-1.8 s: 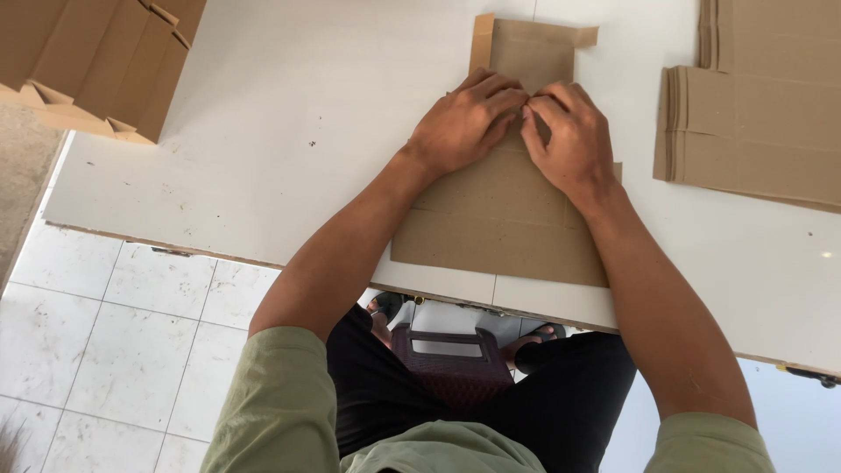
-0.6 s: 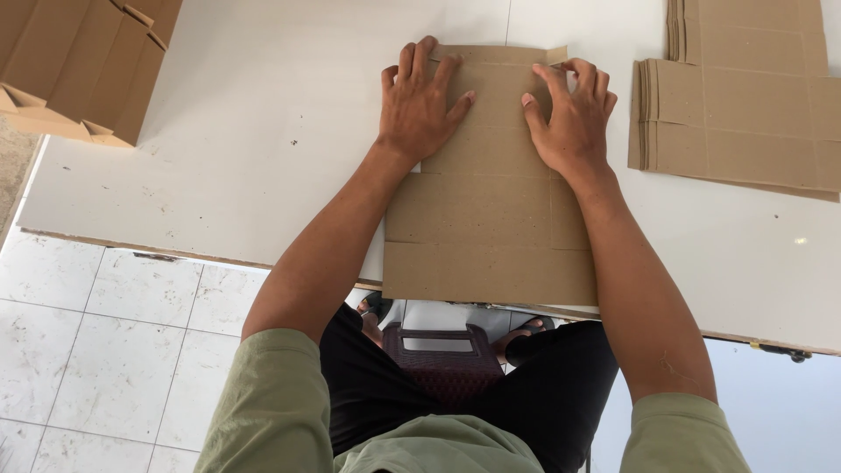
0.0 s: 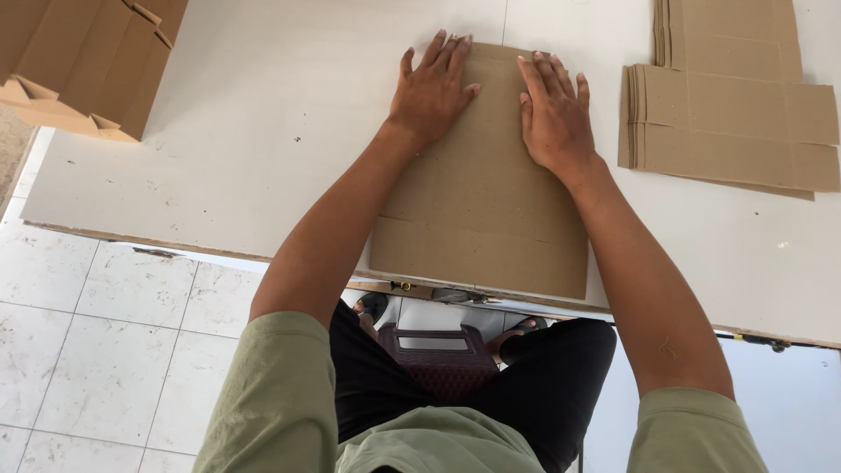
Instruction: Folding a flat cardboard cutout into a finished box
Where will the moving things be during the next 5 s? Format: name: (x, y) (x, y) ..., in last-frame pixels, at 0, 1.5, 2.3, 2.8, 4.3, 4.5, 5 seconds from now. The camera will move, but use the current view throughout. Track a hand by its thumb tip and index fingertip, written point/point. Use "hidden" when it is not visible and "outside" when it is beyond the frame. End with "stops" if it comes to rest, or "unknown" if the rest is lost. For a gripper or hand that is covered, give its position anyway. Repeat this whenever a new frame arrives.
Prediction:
left hand: (476, 85)/(466, 40) (496, 87)/(477, 40) (494, 86)/(507, 59) (466, 86)/(455, 48) (457, 78)/(464, 46) (459, 78)/(466, 46) (464, 69)/(469, 41)
right hand: (527, 97)/(522, 61) (514, 85)/(536, 39) (501, 96)/(513, 59) (549, 94)/(559, 70) (546, 88)/(536, 65) (533, 93)/(537, 63) (530, 95)/(538, 55)

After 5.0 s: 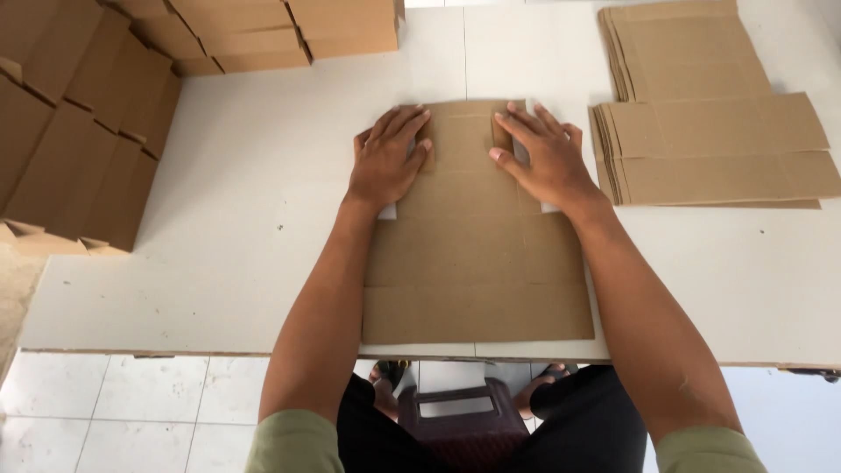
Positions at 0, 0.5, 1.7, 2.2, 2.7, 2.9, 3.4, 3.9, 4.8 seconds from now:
flat brown cardboard box cutout: (470, 213) (466, 210) (461, 169) (460, 171) (461, 166) (461, 166) (463, 165) (463, 163) (452, 164)
left hand: (427, 142)/(428, 116) (430, 146)/(425, 113) (419, 169)/(395, 123) (431, 152)/(422, 136) (423, 160)/(417, 114) (429, 164)/(424, 116) (405, 144)/(413, 106) (405, 215)/(394, 161) (398, 132)/(405, 132)
right hand: (495, 156)/(496, 118) (490, 147)/(493, 116) (473, 161)/(510, 108) (478, 153)/(484, 135) (494, 148)/(492, 108) (485, 150)/(485, 95) (527, 148)/(490, 127) (514, 218)/(521, 144) (496, 186)/(494, 164)

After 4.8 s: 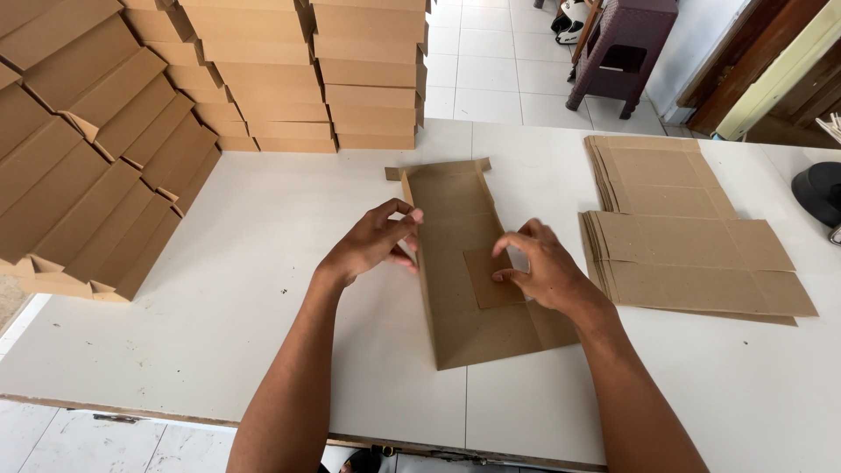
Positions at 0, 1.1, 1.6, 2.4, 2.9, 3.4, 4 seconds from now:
left hand: (415, 221)/(420, 221) (435, 253)/(439, 219) (424, 215)/(450, 200) (469, 374)/(486, 290) (459, 327)/(475, 283) (450, 287)/(453, 252) (436, 290)/(436, 239)
right hand: (499, 278)/(497, 257) (490, 270)/(491, 231) (510, 235)/(493, 222) (474, 358)/(476, 281) (489, 331)/(479, 280) (481, 281)/(489, 259) (490, 293)/(508, 265)

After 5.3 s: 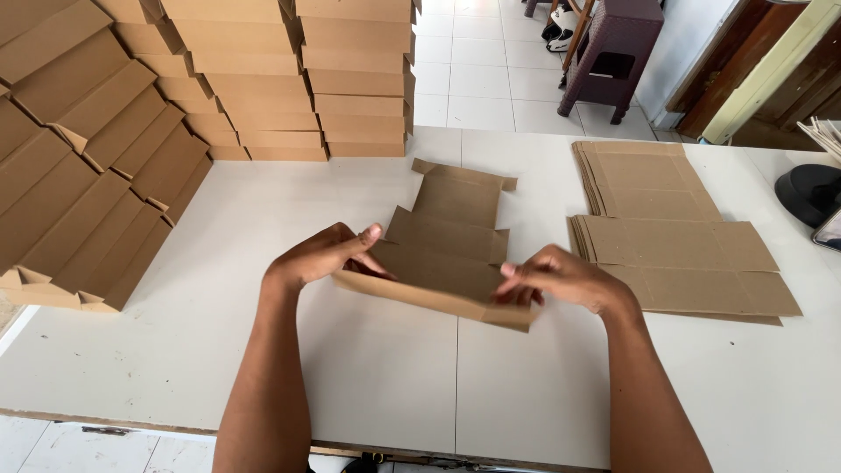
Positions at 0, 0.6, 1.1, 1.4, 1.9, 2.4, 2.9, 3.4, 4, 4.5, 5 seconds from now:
flat brown cardboard box cutout: (447, 250) (442, 266) (419, 259) (418, 258) (420, 253) (425, 257) (429, 258) (423, 257) (407, 255) (404, 254) (429, 255)
left hand: (385, 223)/(388, 274) (422, 290)/(424, 240) (368, 240)/(377, 225) (434, 264)/(432, 233) (419, 258)/(436, 243) (450, 302)/(445, 252) (473, 301)/(466, 246) (451, 269)/(453, 234) (394, 245)/(404, 215) (391, 242)/(402, 209) (475, 280)/(483, 272)
right hand: (503, 269)/(497, 292) (425, 315)/(414, 312) (474, 266)/(476, 263) (464, 274)/(458, 249) (475, 256)/(475, 260) (481, 239)/(493, 218) (532, 246)/(551, 214) (551, 192)/(506, 195) (437, 277)/(437, 250) (430, 319)/(460, 333) (498, 261)/(513, 296)

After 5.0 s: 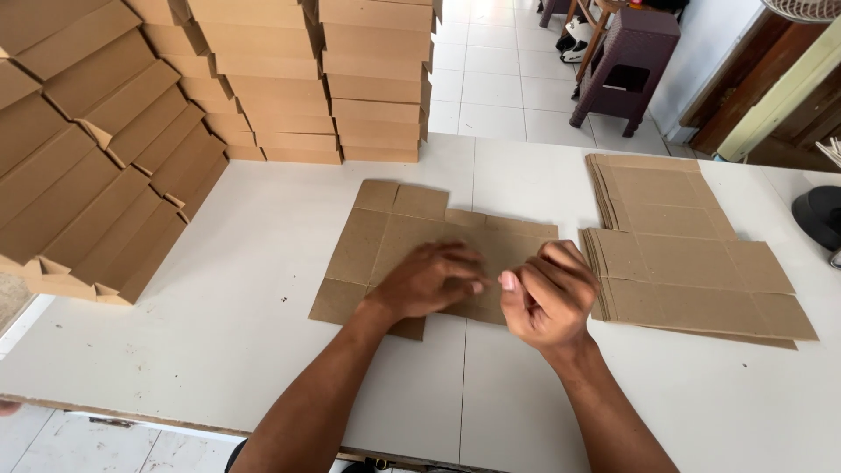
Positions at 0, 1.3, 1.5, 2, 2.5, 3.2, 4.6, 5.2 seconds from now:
flat brown cardboard box cutout: (436, 260) (490, 260) (490, 264) (488, 268) (491, 266) (439, 263) (454, 255) (465, 259)
left hand: (482, 287)/(490, 279) (476, 231)/(486, 225) (487, 239)/(486, 219) (485, 258)/(474, 228) (479, 384)/(469, 322) (484, 465)/(512, 430) (380, 209)/(376, 205) (398, 245)/(400, 221)
right hand: (507, 270)/(521, 305) (490, 270)/(492, 241) (507, 248)/(508, 233) (513, 266)/(522, 244) (530, 246)/(528, 234) (441, 295)/(424, 271) (571, 242)/(574, 220) (582, 204)/(553, 197)

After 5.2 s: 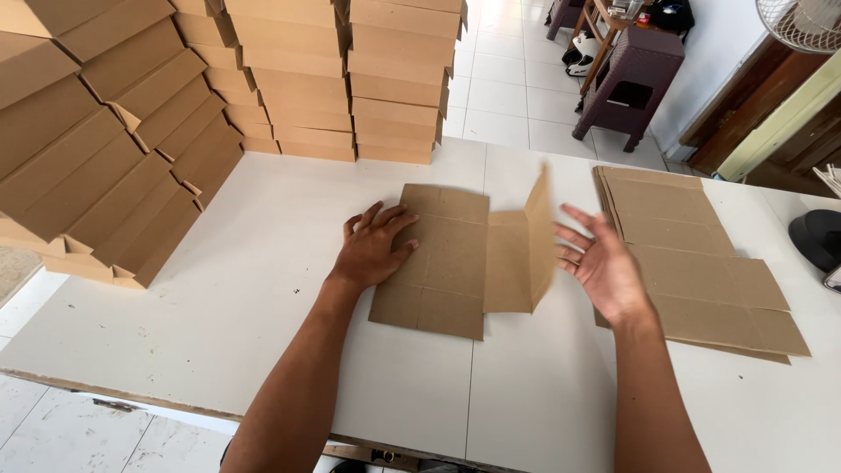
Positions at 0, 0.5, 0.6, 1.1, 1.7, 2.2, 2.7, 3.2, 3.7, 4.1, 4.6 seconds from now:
flat brown cardboard box cutout: (478, 260) (470, 259) (453, 255) (437, 262) (434, 261) (458, 261) (494, 270) (492, 269) (473, 259) (474, 258) (492, 266)
left hand: (412, 244)/(415, 220) (425, 248)/(430, 229) (423, 251)/(434, 235) (407, 256)/(408, 221) (402, 261)/(403, 221) (476, 281)/(476, 274) (481, 289)/(489, 276) (432, 261)/(396, 223) (397, 233)/(390, 208) (405, 206)/(431, 204) (466, 257)/(486, 237)
right hand: (597, 213)/(567, 205) (542, 239)/(546, 213) (548, 227)/(547, 202) (460, 280)/(454, 253) (465, 282)/(466, 308) (576, 227)/(556, 215) (644, 220)/(625, 219) (518, 267)/(517, 246) (523, 262)/(526, 238) (508, 264)/(516, 239) (515, 294)/(503, 249)

